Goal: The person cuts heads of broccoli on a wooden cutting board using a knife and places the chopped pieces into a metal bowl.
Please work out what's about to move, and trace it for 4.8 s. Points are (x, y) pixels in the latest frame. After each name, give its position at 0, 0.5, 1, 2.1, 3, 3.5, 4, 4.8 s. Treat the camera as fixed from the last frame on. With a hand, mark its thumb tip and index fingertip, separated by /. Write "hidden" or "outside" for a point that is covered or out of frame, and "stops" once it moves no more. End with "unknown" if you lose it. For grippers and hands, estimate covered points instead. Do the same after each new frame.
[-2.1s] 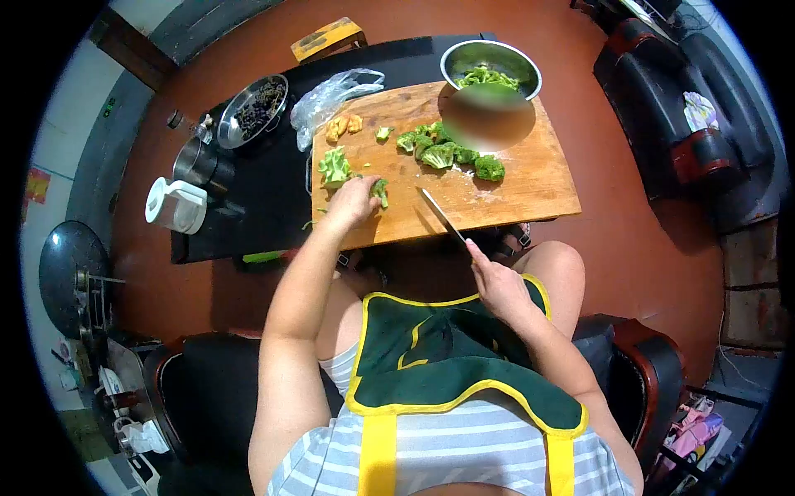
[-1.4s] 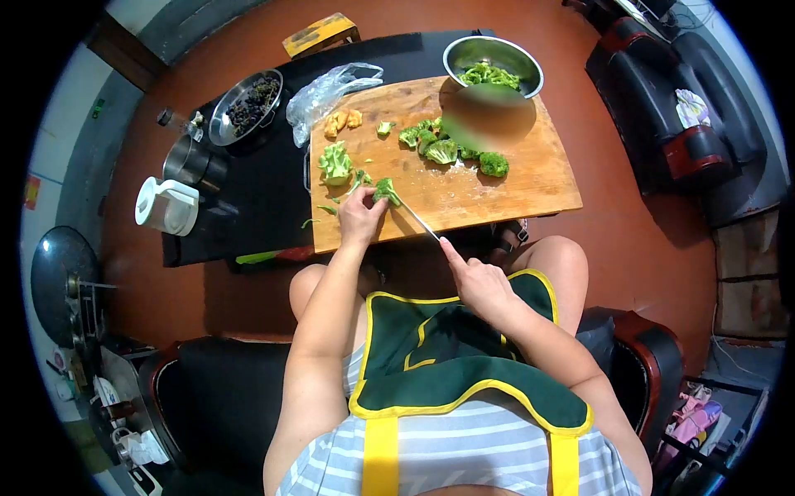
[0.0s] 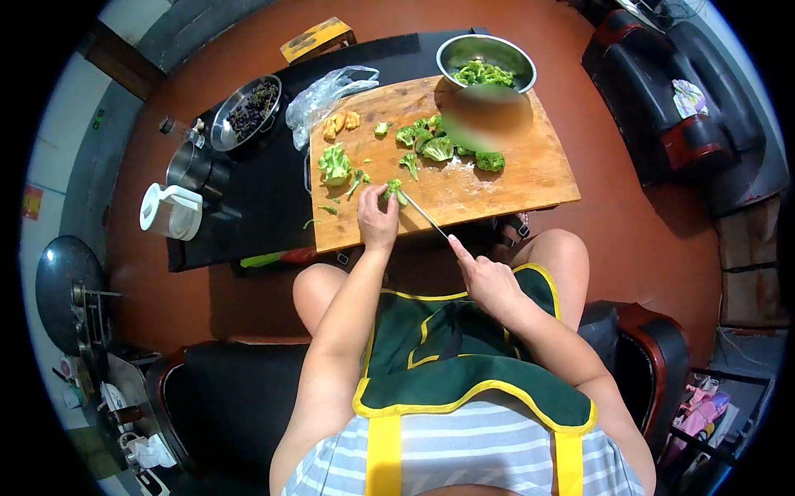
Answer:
kitchen knife: (429, 219) (423, 214) (437, 208) (435, 212) (418, 227) (429, 223) (474, 204) (484, 197)
broccoli floret: (395, 190) (396, 188) (393, 198) (385, 199) (388, 196) (372, 201) (415, 162) (439, 53)
left hand: (393, 195)/(383, 187) (391, 192)/(385, 188) (385, 204)/(382, 193) (381, 208)/(377, 203) (383, 207)/(378, 198) (370, 206)/(365, 194) (420, 176)/(403, 157) (452, 60)/(430, 53)
right hand: (467, 270)/(456, 236) (465, 269)/(447, 228) (464, 239)/(458, 210) (464, 237)/(454, 214) (451, 268)/(441, 239) (461, 249)/(450, 228) (498, 242)/(495, 215) (510, 237)/(503, 216)

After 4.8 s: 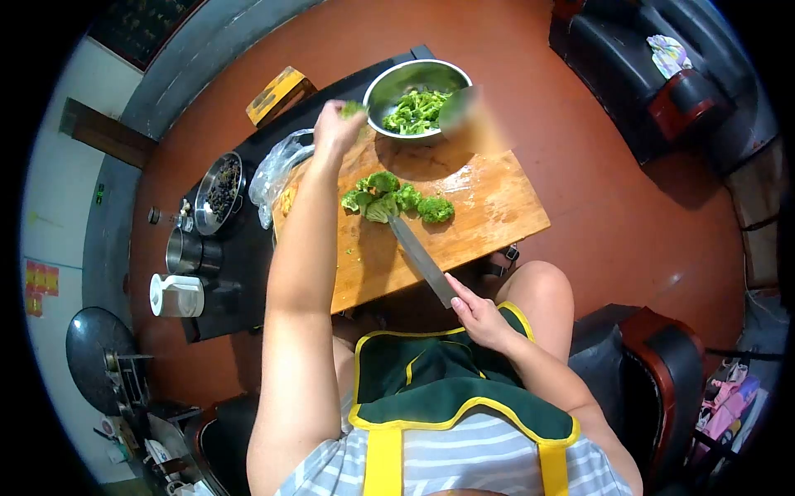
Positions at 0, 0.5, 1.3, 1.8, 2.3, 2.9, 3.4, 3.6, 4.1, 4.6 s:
kitchen knife: (424, 263) (415, 268) (389, 295) (390, 292) (385, 284) (388, 287) (384, 289) (382, 286) (415, 276) (405, 266)
broccoli floret: (353, 201) (358, 197) (362, 254) (361, 255) (366, 250) (366, 253) (365, 255) (366, 253) (358, 250) (370, 246)
left hand: (365, 115)/(346, 111) (348, 200)/(361, 181) (363, 263)/(355, 249) (360, 263)/(354, 251) (363, 258)/(357, 248) (363, 262)/(355, 251) (360, 262)/(354, 255) (359, 263)/(354, 258) (353, 258)/(343, 245) (353, 250)/(354, 234)
right hand: (455, 301)/(449, 276) (448, 306)/(442, 277) (430, 338)/(415, 310) (446, 337)/(416, 306) (437, 331)/(408, 299) (430, 328)/(416, 299) (436, 332)/(409, 299) (432, 328)/(406, 294) (444, 309)/(437, 284) (431, 291)/(422, 271)

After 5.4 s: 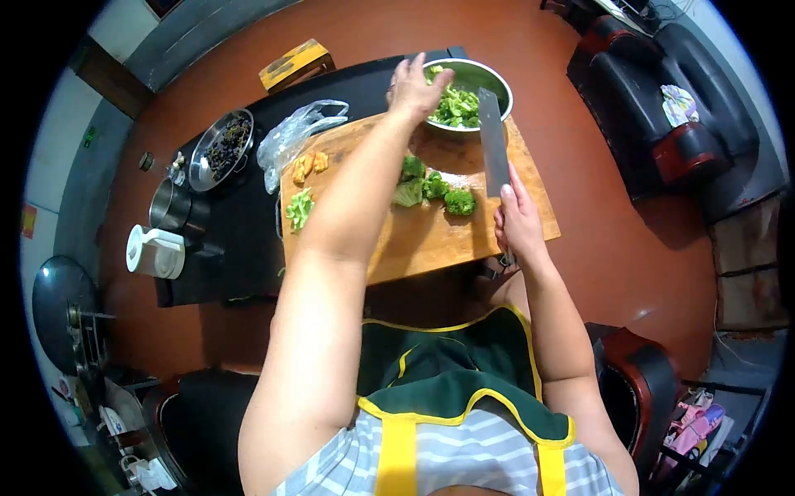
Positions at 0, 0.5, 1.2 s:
kitchen knife: (494, 146) (447, 229) (407, 269)
small broccoli floret: (368, 177) (358, 185) (378, 233)
left hand: (443, 72)/(419, 56) (354, 183)/(357, 174) (376, 242)/(372, 227)
right hand: (504, 188)/(506, 163) (470, 275)/(471, 243) (446, 317)/(433, 286)

